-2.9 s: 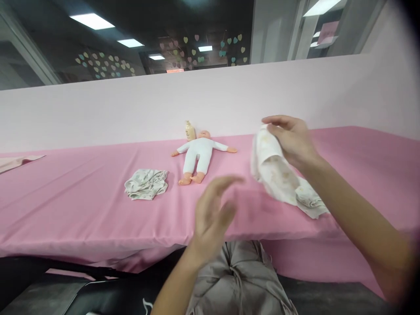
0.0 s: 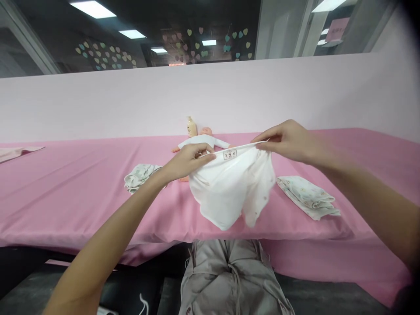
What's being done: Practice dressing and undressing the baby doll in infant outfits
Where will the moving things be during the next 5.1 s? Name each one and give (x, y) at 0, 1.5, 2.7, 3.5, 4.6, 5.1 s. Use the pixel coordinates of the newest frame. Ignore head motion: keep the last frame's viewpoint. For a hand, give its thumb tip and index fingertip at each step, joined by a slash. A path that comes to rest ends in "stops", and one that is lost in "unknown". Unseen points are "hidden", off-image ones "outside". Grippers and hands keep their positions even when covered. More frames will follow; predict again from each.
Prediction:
white patterned baby shirt: hidden (229, 149) (238, 152) (238, 152) (218, 167) (215, 165)
baby doll with white body: (203, 141) (203, 141) (197, 136) (236, 144) (236, 151) (236, 149)
left hand: (216, 155)/(213, 161) (211, 151)/(211, 155) (192, 135)/(189, 139) (231, 146)/(228, 144) (213, 157)/(214, 158) unknown
right hand: (257, 145)/(252, 146) (255, 150)/(258, 152) (203, 135)/(205, 135) (243, 143)/(242, 144) (217, 150)/(214, 144) (217, 150)/(211, 143)

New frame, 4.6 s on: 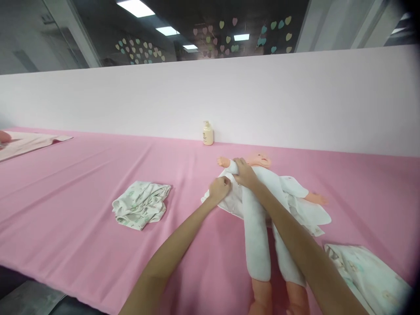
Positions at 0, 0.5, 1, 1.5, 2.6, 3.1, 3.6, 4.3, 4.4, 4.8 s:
white patterned baby shirt: (234, 199) (231, 197) (228, 194) (224, 192) (231, 196) (229, 197) (225, 181) (241, 183) stops
baby doll with white body: (264, 188) (265, 188) (265, 189) (267, 194) (265, 195) (256, 198) (258, 202) (258, 207) (258, 207) (257, 201)
right hand: (235, 173)/(233, 164) (236, 175)/(228, 164) (231, 171)/(230, 160) (235, 175)/(233, 170) (272, 167)/(275, 175) (257, 168)/(259, 174) (257, 167)/(258, 176) (284, 180)/(286, 186) (285, 181)/(287, 187) (296, 170)/(292, 176)

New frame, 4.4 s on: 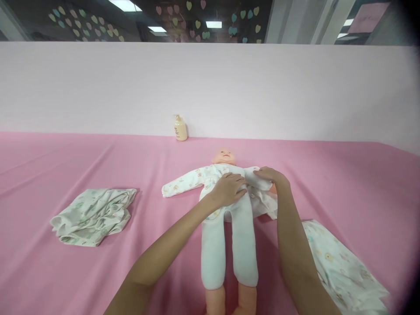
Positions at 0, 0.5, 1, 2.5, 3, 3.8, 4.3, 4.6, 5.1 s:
white patterned baby shirt: (213, 179) (213, 179) (251, 197) (248, 194) (248, 193) (249, 190) (243, 193) (243, 196) (224, 193)
baby doll with white body: (230, 201) (229, 195) (228, 197) hidden (216, 202) (218, 198) (216, 202) stops
left hand: (246, 189)/(248, 185) (257, 185)/(259, 173) (258, 169)/(253, 159) unknown
right hand: (255, 172)/(258, 177) (261, 162)/(259, 167) (248, 174)/(251, 169) (247, 164)/(241, 158) (249, 163)/(242, 156) (247, 167)/(240, 159) (239, 178)/(232, 161) (235, 187)/(226, 160) (231, 188)/(223, 180)

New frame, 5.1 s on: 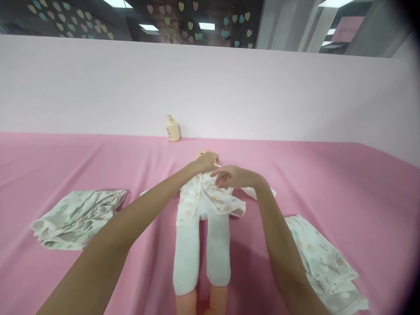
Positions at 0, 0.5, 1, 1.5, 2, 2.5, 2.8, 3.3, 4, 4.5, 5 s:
white patterned baby shirt: (213, 192) (210, 190) (206, 182) (200, 203) (200, 203) (200, 203) (200, 203) (200, 203) (200, 203) (200, 203) hidden
white patterned baby pants: (323, 262) (323, 262) (323, 262) (323, 262) (308, 256) outside hidden outside hidden (176, 285) (181, 292)
left hand: (218, 169)/(218, 165) (210, 166)/(211, 162) (208, 209)/(218, 216) (200, 202)/(201, 186) (205, 229)/(203, 204) outside/(248, 288) outside (145, 309)/(147, 242) unknown
right hand: (220, 188)/(212, 180) (237, 173)/(233, 175) (236, 174)/(232, 177) (248, 156)/(245, 157) (301, 270)/(294, 245) (299, 287)/(284, 251) unknown

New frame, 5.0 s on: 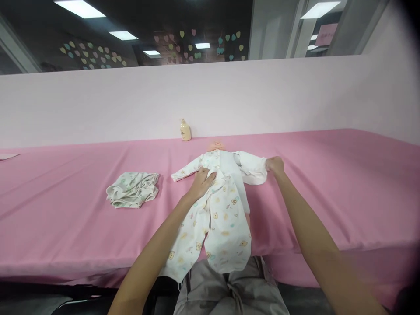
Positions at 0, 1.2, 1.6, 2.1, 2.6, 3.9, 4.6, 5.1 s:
white patterned baby pants: (213, 219) (205, 212) (215, 212) (218, 216) (222, 218) (230, 213) (233, 211) (234, 212)
left hand: (214, 173)/(212, 181) (199, 160)/(201, 161) (208, 164)/(209, 161) (215, 174)/(218, 173) (219, 187)/(221, 183) (216, 173)/(220, 170) (216, 170)/(222, 167) (218, 170)/(222, 171)

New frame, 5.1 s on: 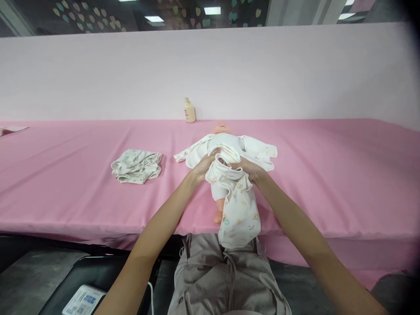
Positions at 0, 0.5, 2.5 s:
white patterned baby pants: (235, 192) (236, 194) (231, 172)
left hand: (222, 151)/(225, 152) (211, 156)/(218, 152) unknown
right hand: (226, 165)/(222, 159) (226, 159)/(236, 162) (223, 134)/(223, 130)

